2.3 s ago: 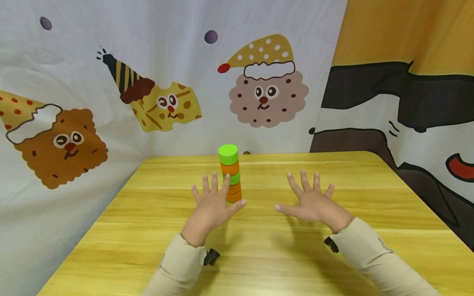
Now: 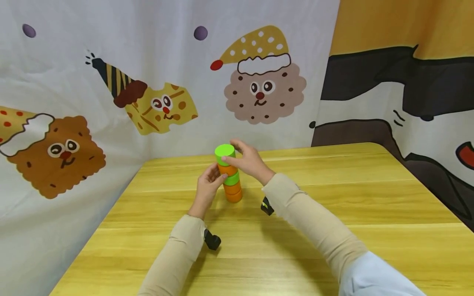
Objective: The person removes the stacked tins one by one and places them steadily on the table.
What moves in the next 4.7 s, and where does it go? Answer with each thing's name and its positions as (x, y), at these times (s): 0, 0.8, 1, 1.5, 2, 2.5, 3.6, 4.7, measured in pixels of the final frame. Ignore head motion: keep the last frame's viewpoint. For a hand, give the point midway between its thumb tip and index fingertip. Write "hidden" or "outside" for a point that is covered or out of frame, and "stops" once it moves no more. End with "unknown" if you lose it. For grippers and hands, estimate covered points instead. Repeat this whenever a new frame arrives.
green round tin: (225, 154) (225, 154) (226, 151) (233, 147) (244, 153) (252, 164) (253, 188) (254, 193)
right hand: (227, 149) (226, 151) (227, 149) (234, 144) (244, 151) (253, 163) (254, 188) (256, 193)

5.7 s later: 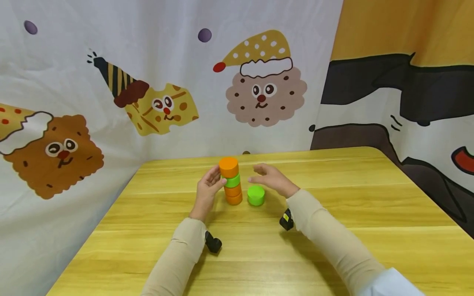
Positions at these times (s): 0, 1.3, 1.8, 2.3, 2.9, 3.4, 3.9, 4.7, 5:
orange round tin: (229, 167) (229, 167) (228, 166) (232, 163) (244, 164) (256, 168) (265, 173) (274, 183) (274, 189)
right hand: (252, 173) (228, 165) (229, 165) (232, 162) (246, 163) (258, 166) (266, 171) (276, 183) (278, 188)

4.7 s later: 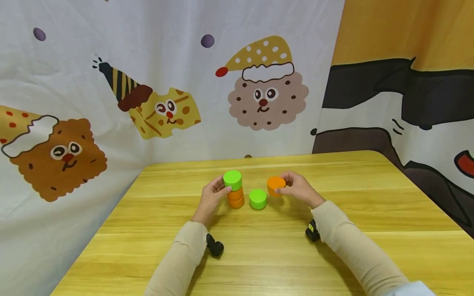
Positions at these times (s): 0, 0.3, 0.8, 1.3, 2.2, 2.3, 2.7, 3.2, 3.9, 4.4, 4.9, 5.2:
orange round tin: (276, 186) (277, 191) (277, 196) (278, 198) stops
green round tin: (233, 180) (233, 180) (233, 180) (233, 180) (233, 180) (233, 180) (233, 180) (233, 180) (232, 180) (234, 177) (247, 176) (256, 175)
right hand: (278, 186) (279, 191) (280, 196) (280, 198) (258, 175) (254, 174) (240, 175) (232, 179) (231, 180) (233, 177) (247, 175) (256, 174)

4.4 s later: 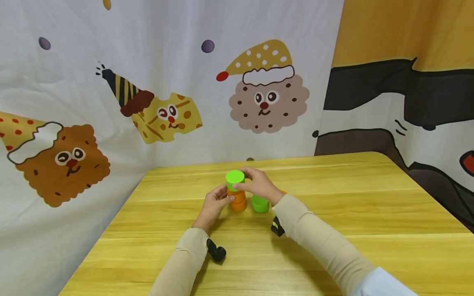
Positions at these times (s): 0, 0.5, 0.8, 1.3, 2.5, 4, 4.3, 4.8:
green round tin: (235, 180) (249, 179) (257, 178) (270, 177) (298, 185) (300, 200) stops
right hand: (234, 180) (248, 178) (258, 177) (271, 176) (299, 185) (302, 200) (302, 201) (302, 193)

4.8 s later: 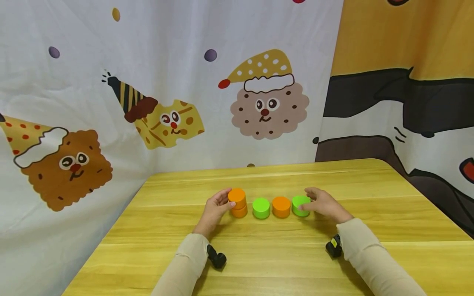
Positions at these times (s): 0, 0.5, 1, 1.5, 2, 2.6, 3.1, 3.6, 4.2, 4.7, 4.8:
orange round tin: (237, 198) (237, 198) (237, 198) (237, 198) (236, 198) (237, 198) (238, 196) (245, 192) (262, 189) (276, 187) (280, 187)
left hand: (234, 196) (235, 200) (237, 204) stops
right hand: (303, 198) (284, 188) (259, 185) (244, 192) (238, 195) (237, 197) (240, 194) (247, 190) (263, 189) (277, 186) (280, 186)

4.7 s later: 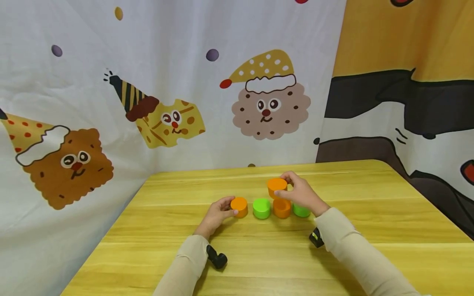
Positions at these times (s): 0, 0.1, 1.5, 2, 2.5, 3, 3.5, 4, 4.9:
orange round tin: (277, 187) (280, 187) (314, 193) (320, 195) (322, 199) (323, 205) (322, 206) (323, 206) hidden
right hand: (278, 187) (281, 186) (317, 190) (323, 193) (324, 197) (325, 205) stops

